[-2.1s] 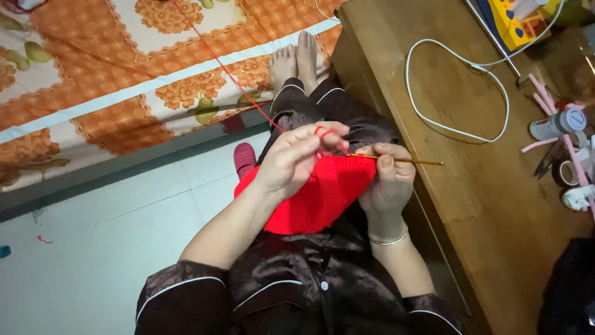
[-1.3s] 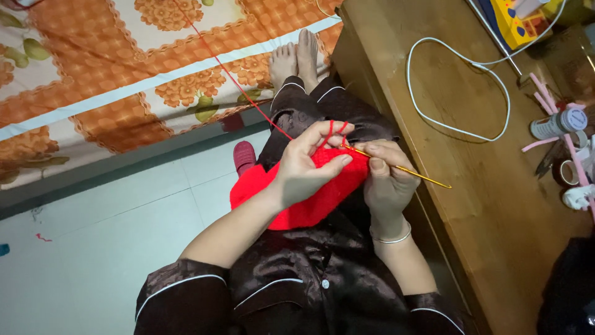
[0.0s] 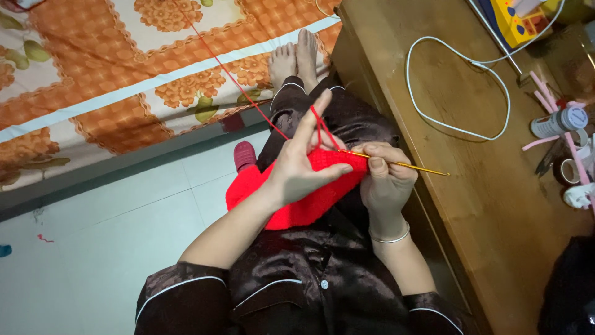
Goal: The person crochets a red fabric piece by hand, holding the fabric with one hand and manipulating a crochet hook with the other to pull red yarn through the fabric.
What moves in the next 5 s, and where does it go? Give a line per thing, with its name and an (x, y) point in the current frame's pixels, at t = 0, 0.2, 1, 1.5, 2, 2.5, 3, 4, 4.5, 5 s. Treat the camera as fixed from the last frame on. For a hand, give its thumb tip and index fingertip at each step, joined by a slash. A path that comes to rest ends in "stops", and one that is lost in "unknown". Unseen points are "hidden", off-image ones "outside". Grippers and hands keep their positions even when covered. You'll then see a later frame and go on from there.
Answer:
red crocheted fabric piece: (303, 195) (303, 196) (297, 196) (297, 196) (296, 196) (300, 194) (299, 195) (292, 185) (300, 196) (299, 191)
gold crochet hook: (395, 162) (398, 164) (410, 166) (393, 157) (393, 156) (393, 155) (401, 156) (374, 191) (376, 191) (400, 180)
left hand: (354, 165)/(329, 89) (354, 166)/(334, 92) (344, 173)/(340, 103) (349, 166)/(350, 109) (351, 165)/(349, 109) (334, 165)/(338, 110) (336, 167)/(342, 112) (341, 158)/(333, 103) (343, 164)/(338, 107) (336, 155)/(335, 104)
right hand: (372, 157)/(366, 151) (375, 158)/(369, 152) (384, 160)/(374, 159) (364, 153)/(361, 148) (365, 154)/(361, 145) (366, 151)/(365, 145) (372, 155)/(368, 145) (354, 162)/(346, 161) (348, 171)/(349, 175) (373, 168)/(368, 167)

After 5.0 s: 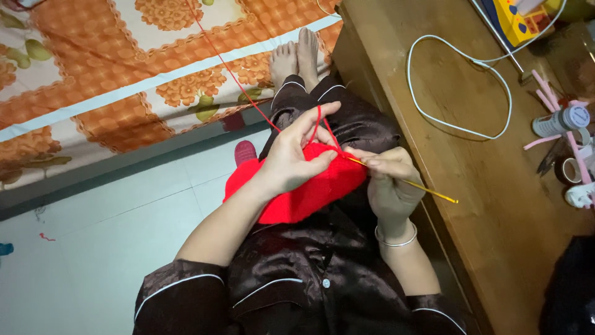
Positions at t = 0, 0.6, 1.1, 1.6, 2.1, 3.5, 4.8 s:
gold crochet hook: (401, 179) (379, 165) (373, 139) (388, 158) (403, 162) (397, 146) (407, 181)
left hand: (336, 153)/(336, 102) (345, 147)/(351, 114) (337, 143)/(324, 105) (354, 154)/(341, 89) (338, 172)/(349, 121) (335, 154)/(342, 103) (335, 151)/(336, 106)
right hand: (374, 166)/(368, 166) (353, 149)/(356, 147) (373, 138)/(372, 127) (356, 149)/(359, 144) (368, 157)/(366, 157) (376, 147)/(373, 140) (382, 169)/(375, 164)

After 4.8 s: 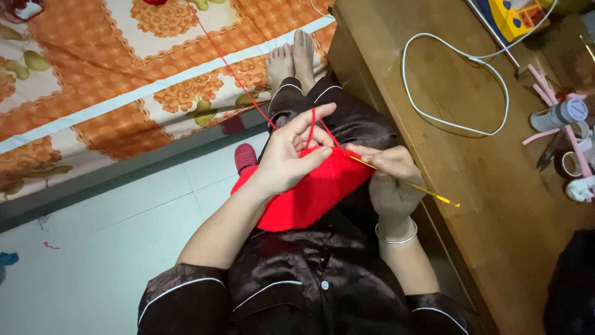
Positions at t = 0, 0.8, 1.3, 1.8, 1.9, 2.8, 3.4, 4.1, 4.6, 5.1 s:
red crocheted fabric piece: (303, 191) (304, 191) (303, 193) (299, 191) (300, 193) (294, 196) (299, 187) (304, 183) (290, 166) (296, 162)
gold crochet hook: (403, 181) (376, 143) (389, 154) (361, 142) (365, 146) (399, 160) (392, 145) (380, 139) (353, 126) (358, 124)
left hand: (331, 152)/(330, 107) (338, 150)/(351, 148) (344, 155)/(340, 119) (331, 150)/(336, 135) (332, 148)/(332, 124) (333, 168)/(342, 131) (355, 157)/(366, 122) (355, 151)/(361, 111) (314, 152)/(331, 108) (312, 143)/(326, 106)
right hand: (377, 169)/(370, 164) (379, 143)/(375, 130) (375, 151)/(373, 140) (363, 144)/(356, 136) (367, 145)/(360, 136) (381, 158)/(368, 158) (375, 140)/(365, 143) (362, 135)/(357, 131) (335, 125)/(330, 128) (344, 123)/(337, 125)

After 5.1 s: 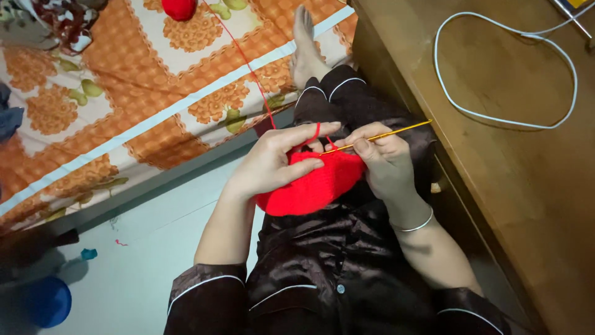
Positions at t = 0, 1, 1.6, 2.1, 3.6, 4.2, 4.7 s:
red crocheted fabric piece: (309, 184) (312, 199) (308, 200) (307, 202) (305, 201) (320, 206) (316, 205)
gold crochet hook: (376, 138) (405, 156) (401, 155) (405, 164) (402, 194) (385, 195) (418, 183)
left hand: (323, 165)/(335, 127) (336, 177)/(350, 140) (333, 180)/(347, 143) (336, 181)/(350, 142) (346, 177)/(353, 137) (355, 170)/(357, 127) (343, 159)/(350, 137)
right hand: (360, 138)/(353, 140) (382, 157)/(375, 160) (380, 154)/(374, 157) (364, 168)/(373, 167) (356, 173)/(363, 170) (356, 177)/(358, 175) (378, 174)/(372, 170)

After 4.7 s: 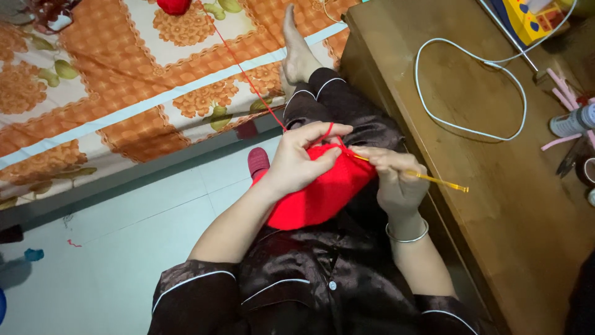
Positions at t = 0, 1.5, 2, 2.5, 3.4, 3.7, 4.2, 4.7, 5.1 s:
red crocheted fabric piece: (314, 191) (325, 188) (321, 190) (313, 192) (307, 191) (296, 180) (310, 179) (305, 177) (311, 184)
gold crochet hook: (409, 172) (411, 162) (407, 163) (392, 171) (383, 188) (381, 167) (381, 146) (382, 142) (384, 148)
left hand: (341, 150)/(350, 129) (337, 143)/(350, 125) (348, 152)/(355, 120) (352, 160)/(357, 118) (346, 158)/(350, 115) (349, 156)/(366, 140) (339, 145)/(335, 113) (345, 156)/(356, 149) (351, 152)/(341, 110)
right hand: (375, 162)/(368, 161) (381, 150)/(377, 145) (375, 152)/(373, 147) (360, 161)/(359, 154) (358, 170)/(359, 172) (365, 155)/(366, 150) (380, 141)/(377, 131) (378, 139)/(374, 127) (377, 144)/(372, 135)

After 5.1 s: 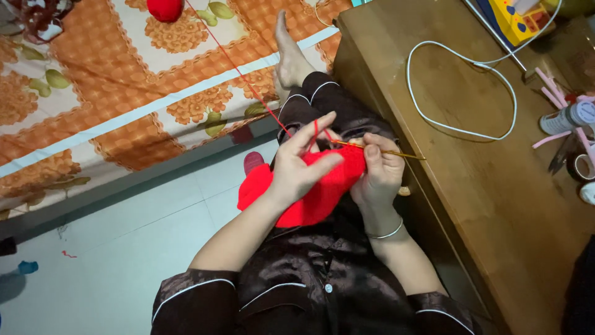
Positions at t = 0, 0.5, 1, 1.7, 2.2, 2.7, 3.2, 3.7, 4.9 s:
red crocheted fabric piece: (307, 188) (306, 194) (305, 194) (302, 189) (303, 186) (292, 188) stops
gold crochet hook: (378, 150) (389, 165) (399, 172) (389, 146) (372, 137) (331, 126) (333, 132) stops
left hand: (345, 156)/(334, 114) (342, 157)/(338, 113) (339, 165)/(344, 122) (339, 169)/(353, 139) (337, 152)/(348, 133) (300, 134)/(307, 128) (303, 139)/(307, 136) (297, 137)/(302, 134) (297, 138)/(303, 133)
right hand: (371, 146)/(366, 138) (363, 157)/(360, 151) (376, 167)/(363, 164) (384, 144)/(370, 150) (358, 136)/(350, 140) (323, 169)/(316, 149) (341, 178)/(336, 172) (331, 151)/(338, 133) (317, 176)/(333, 142)

